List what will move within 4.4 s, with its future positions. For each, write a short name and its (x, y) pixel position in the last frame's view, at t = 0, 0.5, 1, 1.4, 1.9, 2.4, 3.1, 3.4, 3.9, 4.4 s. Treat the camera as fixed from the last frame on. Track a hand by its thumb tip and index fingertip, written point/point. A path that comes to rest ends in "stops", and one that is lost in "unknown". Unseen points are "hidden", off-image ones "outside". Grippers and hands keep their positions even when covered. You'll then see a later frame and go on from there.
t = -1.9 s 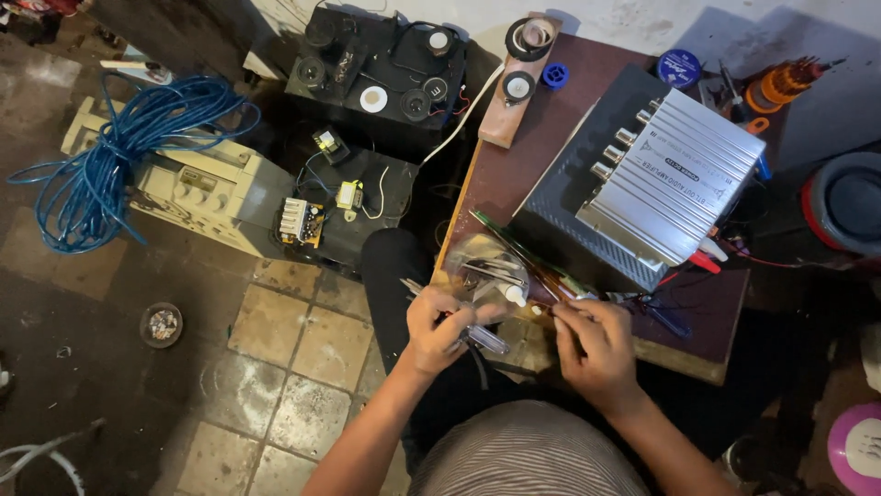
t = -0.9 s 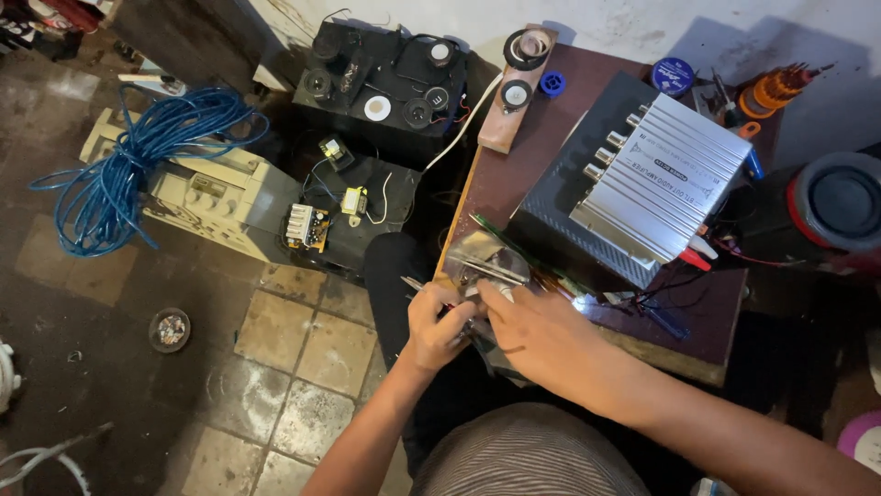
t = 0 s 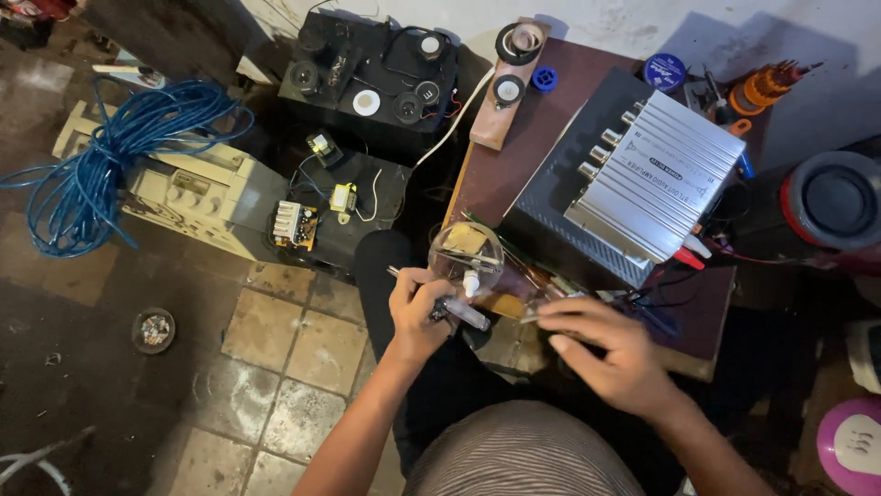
bunch of steel wool and small tools: (452, 307) (453, 307) (461, 323) (462, 322) (457, 322) (456, 317) (461, 314) (465, 319) stops
red-handled screwdriver: hidden hidden (541, 288) (551, 295) (593, 338) (604, 338) (574, 372) (521, 334) (525, 311) (528, 317)
left hand: (428, 305)/(446, 288) (459, 285)/(450, 288) (469, 308)/(462, 305) (471, 310)/(462, 305) (466, 297)/(457, 301) (462, 296)/(459, 296) (455, 289)/(468, 292) (472, 292)/(460, 295) stops
right hand: (555, 338)/(538, 323) (525, 315)/(513, 304) (553, 312)/(552, 305) (560, 321)/(567, 309) (587, 342)/(589, 329) (597, 339)/(603, 332) (559, 368)/(562, 351) (509, 337)/(512, 316) (515, 316)/(514, 297) (517, 326)/(514, 302)

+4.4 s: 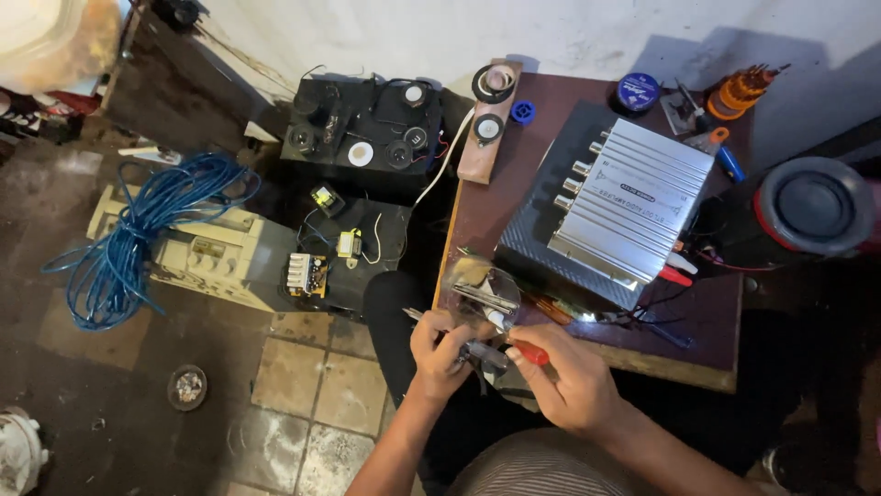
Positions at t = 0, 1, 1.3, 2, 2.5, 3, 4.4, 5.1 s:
bunch of steel wool and small tools: (475, 353) (460, 346) (460, 345) (454, 330) (447, 327) (423, 322) (417, 324) (416, 322)
red-handled screwdriver: (524, 349) (573, 332) (585, 316) (588, 321) (587, 321) (589, 322) (574, 333) (523, 315)
left hand: (471, 326)/(467, 331) (476, 320)/(458, 326) (470, 318)/(456, 322) (459, 322)/(457, 310) (466, 329)/(442, 305) (442, 306)/(428, 288) (422, 294)/(417, 304) (422, 296)/(423, 302)
right hand: (514, 358)/(510, 335) (570, 342)/(564, 324) (591, 321)/(579, 309) (595, 324)/(585, 312) (594, 324)/(584, 312) (595, 325)/(583, 315) (572, 341)/(572, 319) (506, 317)/(506, 302)

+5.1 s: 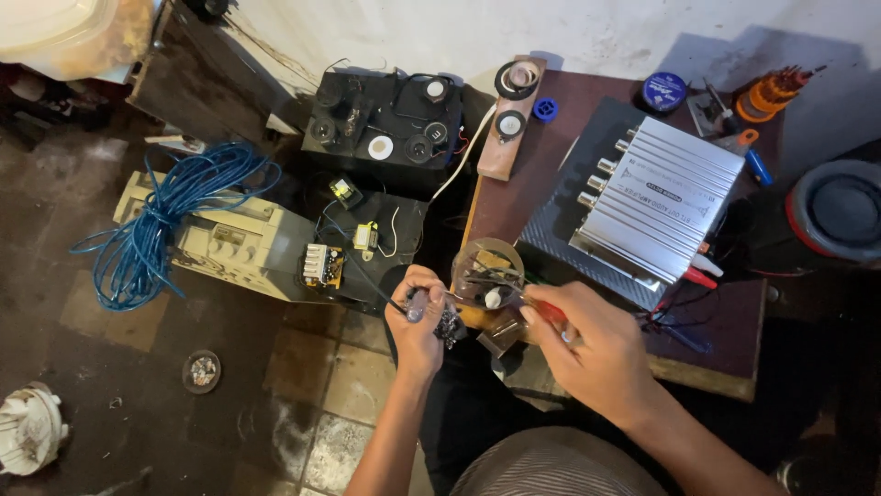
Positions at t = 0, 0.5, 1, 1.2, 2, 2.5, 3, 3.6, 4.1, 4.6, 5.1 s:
bunch of steel wool and small tools: (435, 314) (435, 310) (443, 318) (446, 316) (457, 316) (433, 313) (428, 326) (422, 331) (406, 342) (395, 310) (399, 322)
red-handled screwdriver: (545, 310) (776, 337) (500, 317) (520, 313) (600, 305) outside (781, 328) (808, 354) (788, 358) (523, 244) (485, 209)
left hand: (442, 288)/(442, 294) (449, 286)/(450, 290) (469, 293)/(462, 298) (472, 290)/(466, 291) (487, 302)/(483, 293) (453, 292)/(452, 284) (445, 300)/(440, 288) (434, 307)/(426, 295) (420, 317)/(415, 312) (411, 273)/(407, 265) (410, 281)/(412, 268)
right hand: (527, 312)/(528, 296) (753, 349)/(746, 344) (480, 311)/(474, 314) (487, 307)/(482, 307) (552, 287)/(540, 278) (833, 342)/(801, 331) (749, 293)/(757, 311) (823, 308)/(785, 322) (732, 326)/(711, 328) (491, 259)/(505, 228) (493, 215)/(476, 195)

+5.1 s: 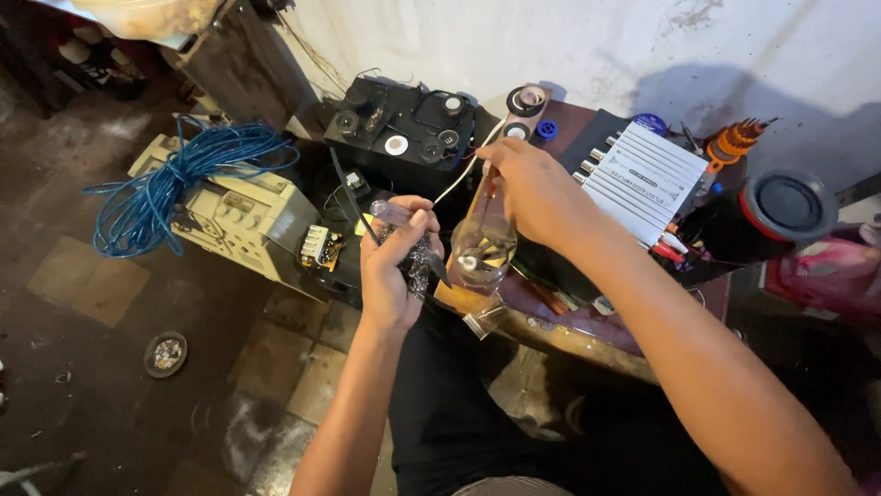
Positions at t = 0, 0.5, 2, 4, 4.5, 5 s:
bunch of steel wool and small tools: (407, 251) (447, 220) (496, 237) hidden hidden (496, 299)
red-handled screwdriver: (491, 179) hidden (540, 226) stops
left hand: (424, 212)/(426, 206) (453, 186)/(452, 190) (508, 195)/(487, 149) (430, 388)/(433, 400) unknown
right hand: (498, 184)/(486, 164) (469, 262)/(464, 198) (520, 241)/(521, 228) unknown

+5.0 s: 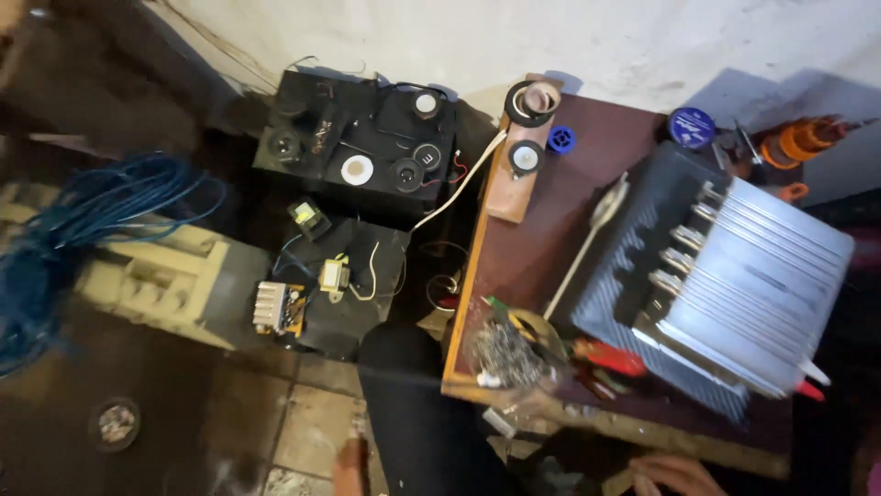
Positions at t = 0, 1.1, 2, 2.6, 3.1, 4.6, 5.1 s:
clear plastic cup: (520, 358) (520, 358) (520, 358) (520, 358) (509, 347) (485, 324) (483, 338)
bunch of steel wool and small tools: (505, 355) (514, 364) (585, 476) (585, 476) (585, 476) (499, 352) (492, 378)
red-handled screwdriver: (608, 358) (608, 358) (608, 358) (608, 358) (608, 358) (582, 345) (580, 373)
orange-handled screwdriver: (595, 384) (595, 384) (588, 391) (631, 425) (643, 443) (680, 422) outside
left hand: (339, 440)/(348, 446) (548, 406)/(558, 379) (532, 458)/(514, 455) (518, 493)/(521, 480) (522, 356)/(537, 368) (548, 375)/(478, 323) (538, 380)/(470, 346)
right hand: (640, 476)/(633, 463) outside (597, 409)/(605, 392) (625, 435)/(640, 421) (652, 464)/(668, 450) (686, 425)/(694, 417) outside

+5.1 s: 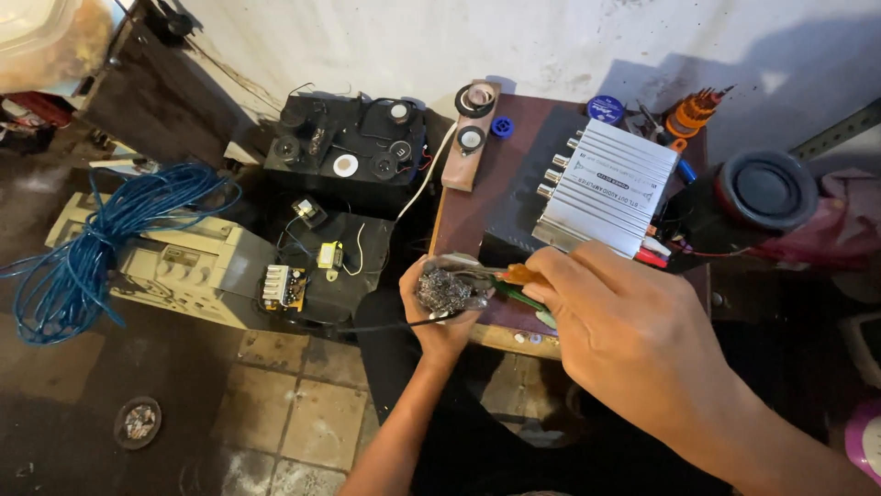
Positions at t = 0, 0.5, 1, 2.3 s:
clear plastic cup: (452, 288) (445, 286) (421, 286) (477, 319)
bunch of steel wool and small tools: (443, 289) (441, 286) (412, 285) (468, 322)
red-handled screwdriver: (507, 277) (481, 280) (458, 283) hidden
orange-handled screwdriver: (520, 274) (488, 270) (411, 237) (461, 284)
thin green tool: (520, 296) (503, 286) (491, 279) (512, 308)
left hand: (481, 293)/(424, 263) (477, 294)/(419, 266) (471, 290)/(410, 269) (504, 337)/(455, 284)
right hand: (545, 274)/(537, 276) (487, 271)/(491, 238) (537, 323)/(536, 308) (554, 341)/(562, 345)

